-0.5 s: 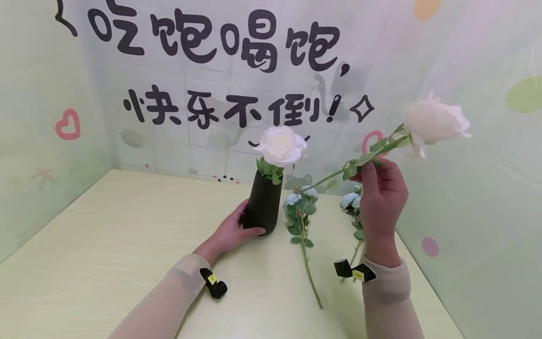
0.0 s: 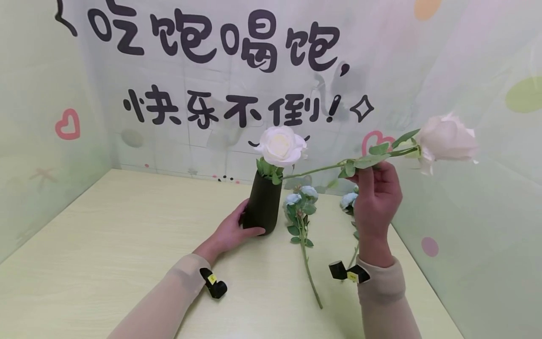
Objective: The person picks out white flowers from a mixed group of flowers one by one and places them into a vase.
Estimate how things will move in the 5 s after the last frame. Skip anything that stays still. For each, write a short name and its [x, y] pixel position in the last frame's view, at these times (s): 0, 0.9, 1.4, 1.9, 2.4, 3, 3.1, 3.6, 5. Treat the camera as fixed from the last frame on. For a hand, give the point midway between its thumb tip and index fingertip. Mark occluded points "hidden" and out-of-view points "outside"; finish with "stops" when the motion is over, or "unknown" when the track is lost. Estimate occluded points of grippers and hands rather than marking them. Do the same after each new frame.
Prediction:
white rose with leafy stem: [444, 140] [385, 121] [311, 124] [297, 135] stops
right hand: [353, 162] [320, 154] [282, 164] [269, 174] [276, 178] [295, 183] [298, 182] [337, 175] [362, 220]

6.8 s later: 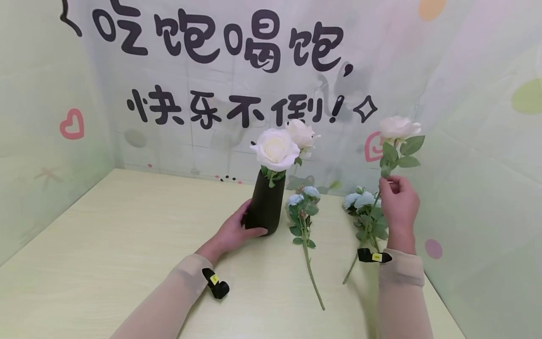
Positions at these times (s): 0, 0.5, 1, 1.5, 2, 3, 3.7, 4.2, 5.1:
white rose with leafy stem: [398, 130] [413, 111] [448, 104] [498, 121] [509, 144] [460, 159] [339, 131] [313, 138] hidden
right hand: [376, 178] [377, 166] [379, 160] [386, 159] [380, 158] [347, 162] [289, 165] [274, 176] unknown

